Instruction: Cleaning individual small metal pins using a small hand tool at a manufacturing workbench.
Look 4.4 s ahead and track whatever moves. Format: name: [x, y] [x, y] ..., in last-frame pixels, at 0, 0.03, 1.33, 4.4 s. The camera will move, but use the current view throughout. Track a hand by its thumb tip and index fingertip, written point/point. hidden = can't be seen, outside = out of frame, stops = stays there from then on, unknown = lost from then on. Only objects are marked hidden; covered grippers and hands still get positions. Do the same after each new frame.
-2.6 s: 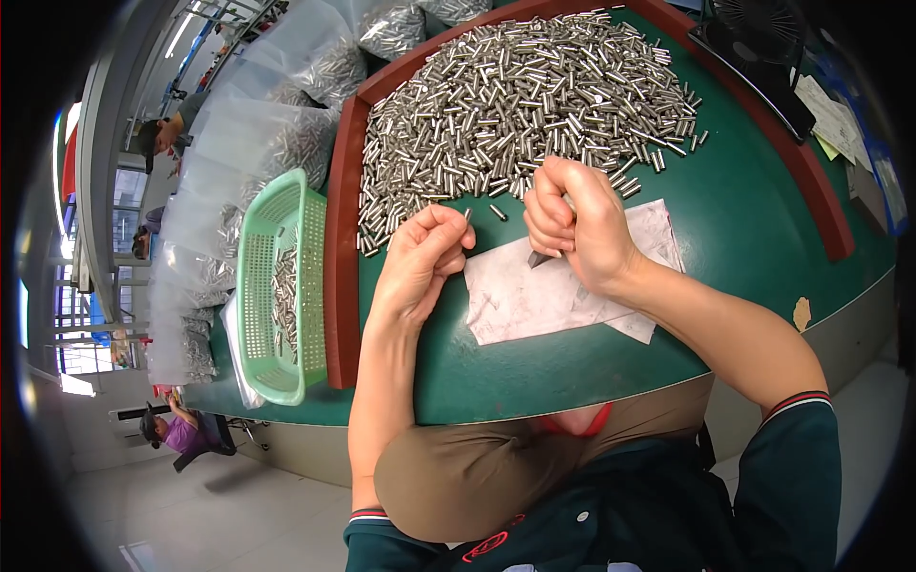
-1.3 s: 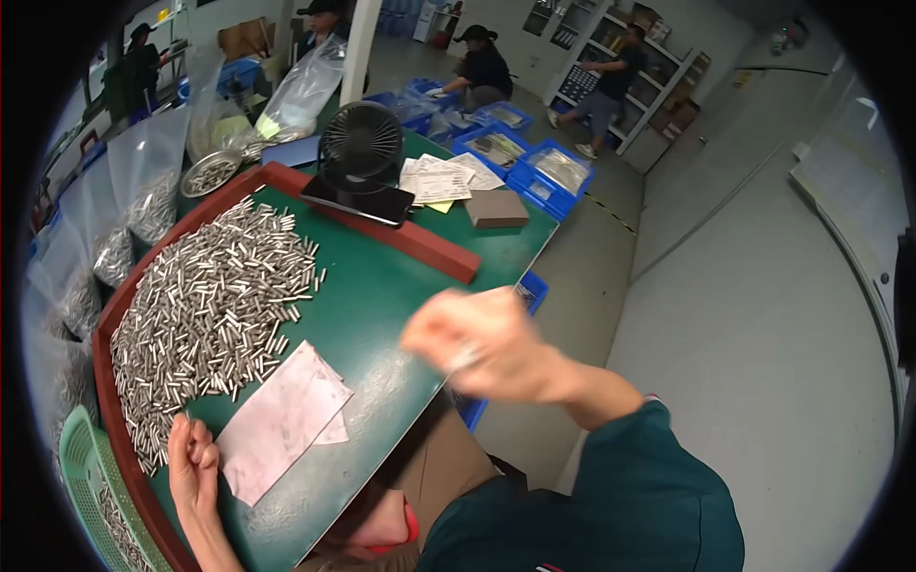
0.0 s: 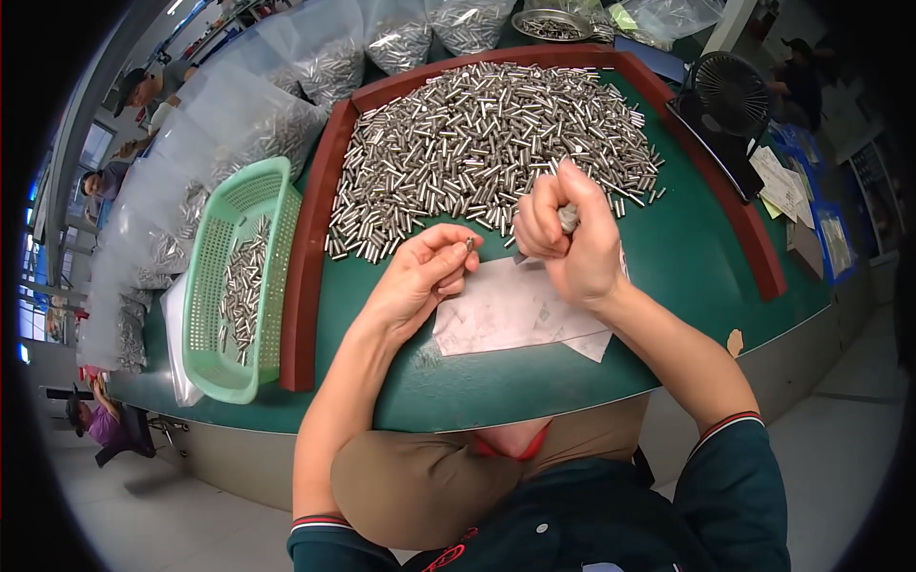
left hand: [459, 248]/[471, 244] [460, 248]/[471, 244] [448, 227]/[443, 216] [409, 210]/[433, 235]
right hand: [566, 158]/[559, 233] [564, 167]/[559, 239] [551, 177]/[557, 239] [550, 172]/[558, 230]

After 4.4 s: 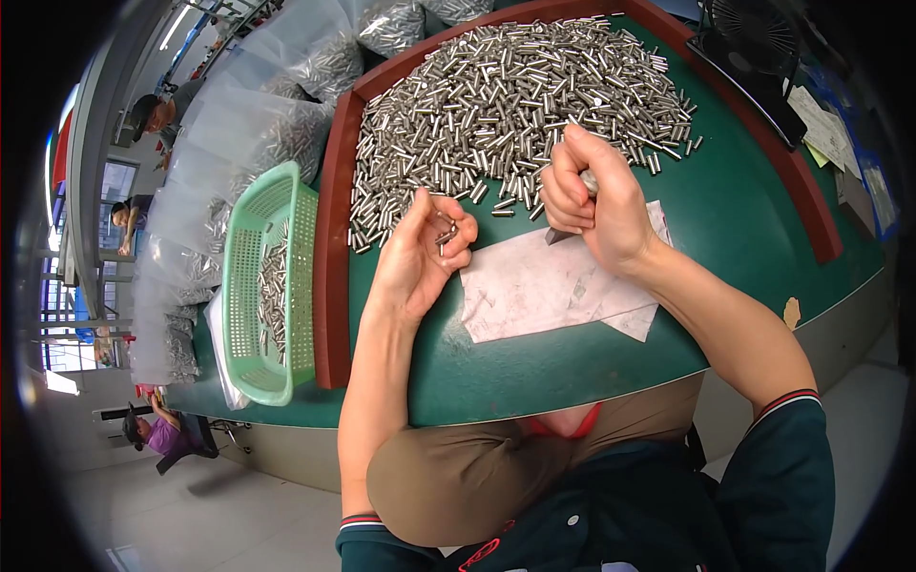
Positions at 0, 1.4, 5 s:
left hand: [424, 192]/[452, 215] [461, 213]/[473, 211] [476, 193]/[468, 188]

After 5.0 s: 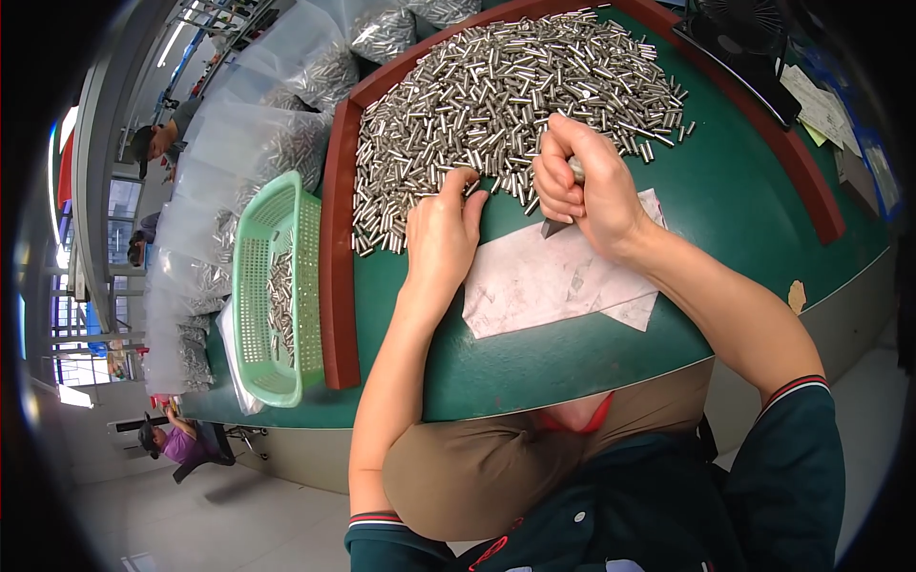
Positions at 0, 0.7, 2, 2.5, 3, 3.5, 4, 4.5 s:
small metal pin: [471, 186] [473, 216] hidden hidden hidden hidden hidden hidden
small metal pin: hidden hidden [446, 211] [466, 211] hidden hidden hidden hidden
left hand: [474, 192]/[466, 187] [461, 216]/[465, 208] [437, 216]/[431, 219] [454, 220]/[463, 205] [440, 184]/[445, 202] [454, 205]/[455, 216] [461, 215]/[471, 216] [404, 192]/[427, 218]

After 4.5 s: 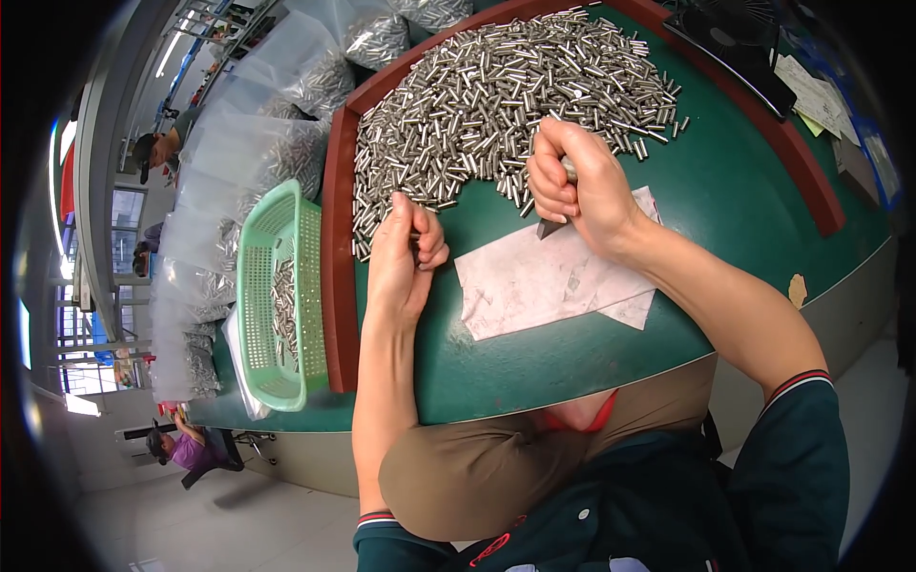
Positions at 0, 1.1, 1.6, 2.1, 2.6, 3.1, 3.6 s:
small grey pointed hand tool: [558, 197] [566, 193] [572, 184] [566, 186] [557, 196] stops
left hand: [399, 198]/[423, 223] [466, 205]/[476, 198] [468, 198]/[481, 191] [468, 201]/[475, 195] [411, 202]/[428, 207] [429, 214]/[420, 212] [433, 218]/[417, 216]
right hand: [543, 125]/[565, 176] [558, 114]/[579, 164] [561, 108]/[582, 159] [558, 108]/[579, 159] [549, 116]/[571, 169] [548, 126]/[570, 173] [544, 128]/[565, 175]

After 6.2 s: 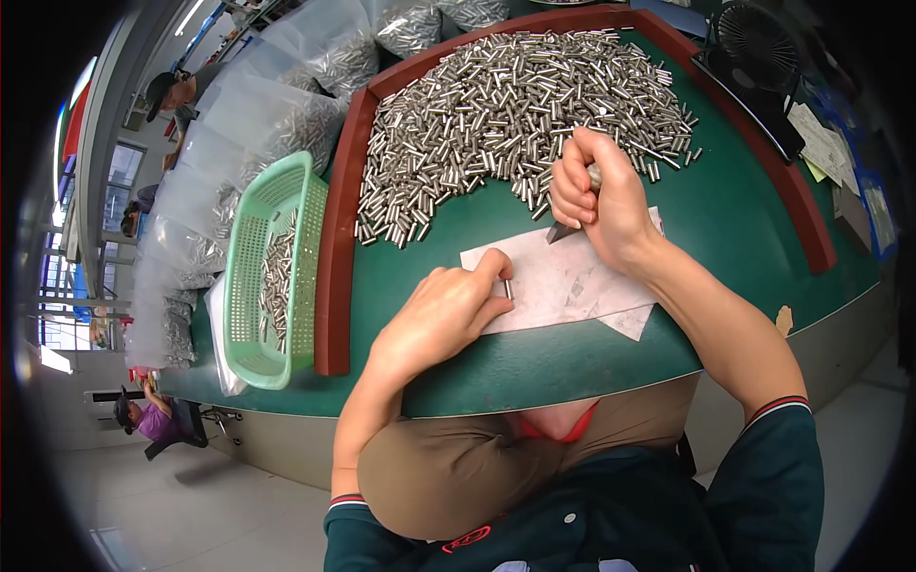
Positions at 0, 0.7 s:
left hand: [503, 301]/[498, 278] [270, 242]/[251, 231]

